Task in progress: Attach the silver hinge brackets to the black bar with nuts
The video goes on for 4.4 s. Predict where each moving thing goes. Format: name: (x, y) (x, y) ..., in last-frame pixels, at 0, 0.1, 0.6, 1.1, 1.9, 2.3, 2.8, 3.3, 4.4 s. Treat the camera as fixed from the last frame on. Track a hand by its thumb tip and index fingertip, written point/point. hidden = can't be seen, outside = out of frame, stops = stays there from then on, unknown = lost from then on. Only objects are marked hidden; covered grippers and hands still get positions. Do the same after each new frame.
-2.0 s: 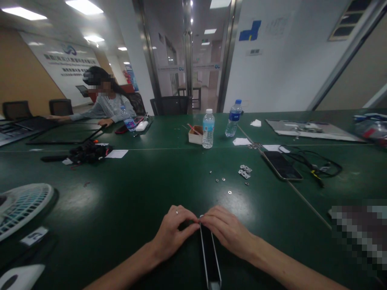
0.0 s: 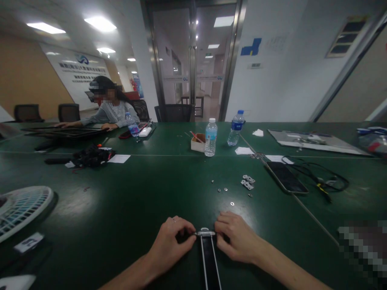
black bar with silver frame: (210, 263) (210, 264) (211, 265) (210, 267) (211, 267) (211, 267) (211, 268) (210, 268) (210, 272)
left hand: (192, 237)/(195, 235) (193, 237)/(195, 234) (193, 238)/(194, 235) (191, 236)/(195, 235) (197, 237)/(195, 235) (200, 238)/(197, 235) (196, 237)/(197, 233) stops
right hand: (219, 236)/(222, 241) (219, 236)/(222, 241) (218, 234)/(221, 240) (218, 234)/(221, 240) (217, 234)/(221, 240) (217, 234)/(221, 240) (218, 234)/(222, 240) (218, 235)/(221, 240) (239, 195)/(234, 191)

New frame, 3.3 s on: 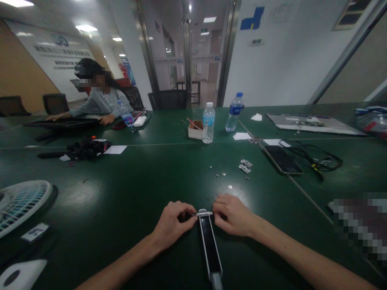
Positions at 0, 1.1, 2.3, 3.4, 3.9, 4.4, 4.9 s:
black bar with silver frame: (209, 243) (209, 246) (221, 233) (221, 233) (221, 228) stops
left hand: (195, 218)/(196, 215) (194, 219)/(196, 219) (206, 208)/(206, 201) (202, 208)/(205, 206) (206, 206)/(205, 206) stops
right hand: (216, 215)/(219, 219) (236, 178)/(231, 174) (213, 195)/(212, 199) (230, 206)/(225, 207) (231, 205)/(227, 207) (231, 205)/(227, 206) (263, 205)/(261, 207)

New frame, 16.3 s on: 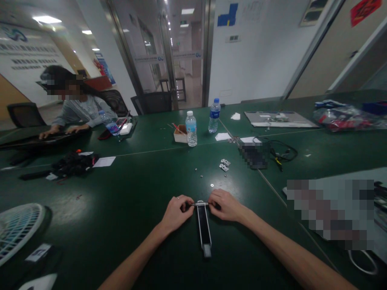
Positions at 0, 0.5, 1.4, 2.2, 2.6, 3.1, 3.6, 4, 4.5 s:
silver hinge bracket: (224, 168) (224, 168) (224, 168) (224, 168) (224, 168) (224, 168) (222, 167) (192, 201) (185, 206)
left hand: (193, 207)/(194, 206) (194, 207)/(194, 206) (193, 207)/(195, 207) (194, 207)/(195, 207) (196, 208)/(196, 207) (196, 208)/(196, 204) (195, 209)/(196, 205) (189, 198)/(192, 198) (186, 202)/(187, 198)
right hand: (212, 206)/(212, 208) (212, 206)/(212, 208) (212, 205)/(213, 208) (211, 205)/(213, 208) (211, 206)/(211, 208) (222, 174)/(223, 172) (226, 164)/(225, 162) (198, 196)/(195, 195) (212, 206)/(211, 207)

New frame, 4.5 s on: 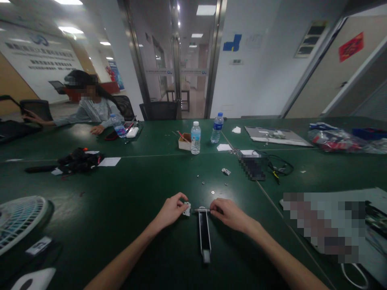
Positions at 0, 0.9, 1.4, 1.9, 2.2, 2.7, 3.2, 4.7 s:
silver hinge bracket: (187, 209) (193, 213) hidden hidden hidden hidden hidden (196, 214)
silver hinge bracket: (226, 172) (226, 172) (224, 170) (213, 207) (212, 211) (214, 217) (214, 213) (214, 213)
left hand: (188, 205)/(189, 202) (191, 210)/(194, 211) (192, 214)/(193, 214) stops
right hand: (213, 212)/(211, 213) (216, 198)/(215, 198) (226, 173)/(226, 174) (214, 214)/(216, 217) (210, 219)/(212, 213) (212, 210)/(211, 205) (213, 197)/(214, 197) (213, 214)/(210, 211)

